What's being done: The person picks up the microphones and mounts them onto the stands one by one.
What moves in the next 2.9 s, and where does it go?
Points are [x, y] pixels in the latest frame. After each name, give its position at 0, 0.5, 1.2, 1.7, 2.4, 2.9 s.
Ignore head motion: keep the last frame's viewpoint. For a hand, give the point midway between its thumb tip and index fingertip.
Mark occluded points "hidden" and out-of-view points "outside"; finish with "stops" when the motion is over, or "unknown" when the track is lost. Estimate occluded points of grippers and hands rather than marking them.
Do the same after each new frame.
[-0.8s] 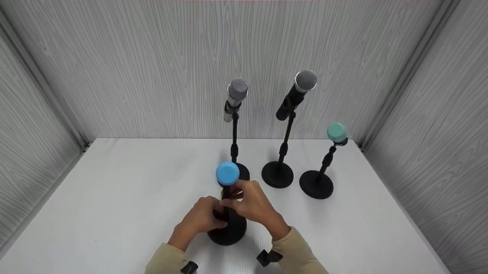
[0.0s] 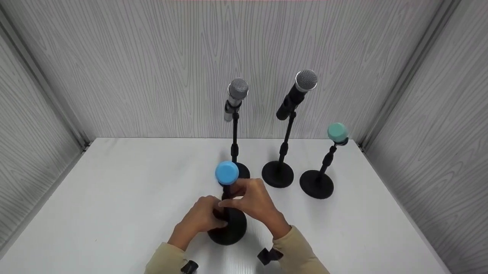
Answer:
black stand with blue-topped microphone: [226, 199] [227, 199] [226, 198] [226, 198] [213, 192] [190, 171]
left hand: [223, 214] [223, 215] [223, 215] [224, 216] [208, 215] [187, 196]
right hand: [219, 195] [220, 195] [221, 195] [223, 198] [218, 217] [198, 195]

